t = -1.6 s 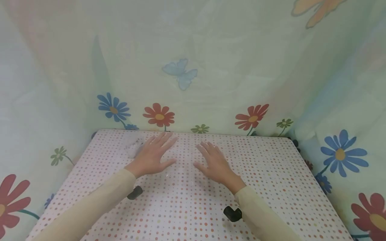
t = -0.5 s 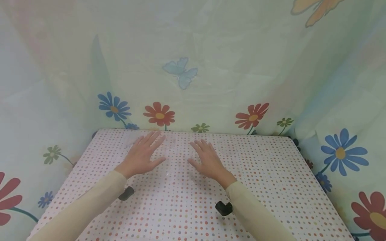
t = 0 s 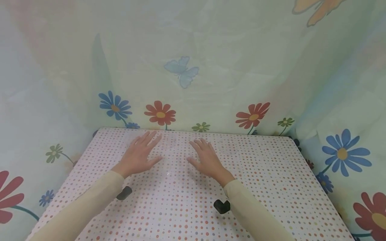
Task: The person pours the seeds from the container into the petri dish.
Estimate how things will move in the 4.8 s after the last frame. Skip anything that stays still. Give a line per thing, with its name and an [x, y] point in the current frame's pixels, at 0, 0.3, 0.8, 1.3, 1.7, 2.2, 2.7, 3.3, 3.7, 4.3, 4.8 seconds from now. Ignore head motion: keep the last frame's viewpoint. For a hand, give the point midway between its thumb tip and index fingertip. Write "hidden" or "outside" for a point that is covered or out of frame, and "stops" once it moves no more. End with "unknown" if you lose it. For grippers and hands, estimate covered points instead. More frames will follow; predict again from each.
left hand: [169, 147] [166, 147] [163, 146] [160, 146] [158, 145] [155, 145] [152, 144] [147, 142] [145, 141] [140, 140] [138, 140]
right hand: [198, 150] [196, 149] [194, 149] [192, 149] [191, 149] [189, 149] [188, 149] [187, 148] [186, 147] [187, 145] [186, 144]

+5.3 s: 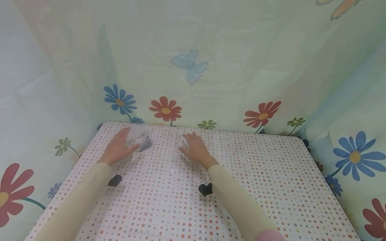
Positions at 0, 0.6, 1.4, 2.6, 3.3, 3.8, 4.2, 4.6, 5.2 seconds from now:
clear plastic container with dark seeds: [141, 139] [141, 139] [140, 139] [140, 138] [142, 137] [144, 137] [146, 136] [148, 134] [151, 133]
left hand: [143, 136] [143, 138] [144, 137] [143, 138] [146, 136] [150, 134] [152, 132] [153, 131] [157, 130]

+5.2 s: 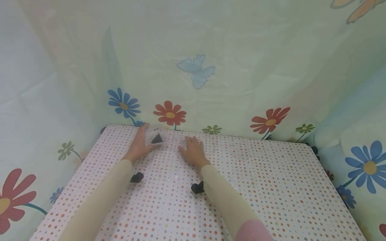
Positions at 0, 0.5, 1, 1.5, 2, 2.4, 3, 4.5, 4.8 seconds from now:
clear plastic container with dark seeds: [155, 137] [158, 136] [160, 135] [161, 134] [164, 133] [165, 133] [166, 133] stops
left hand: [161, 134] [163, 133] [164, 133] [165, 132] [167, 132] [168, 131] [171, 131] [176, 131] [176, 130]

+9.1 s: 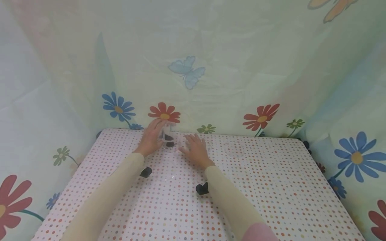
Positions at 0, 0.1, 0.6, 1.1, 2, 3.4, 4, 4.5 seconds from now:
clear plastic container with dark seeds: [167, 133] [167, 133] [170, 133] [172, 132] [178, 133] [182, 133] stops
left hand: [173, 130] [174, 130] [177, 130] [180, 130] [185, 131] [190, 131] stops

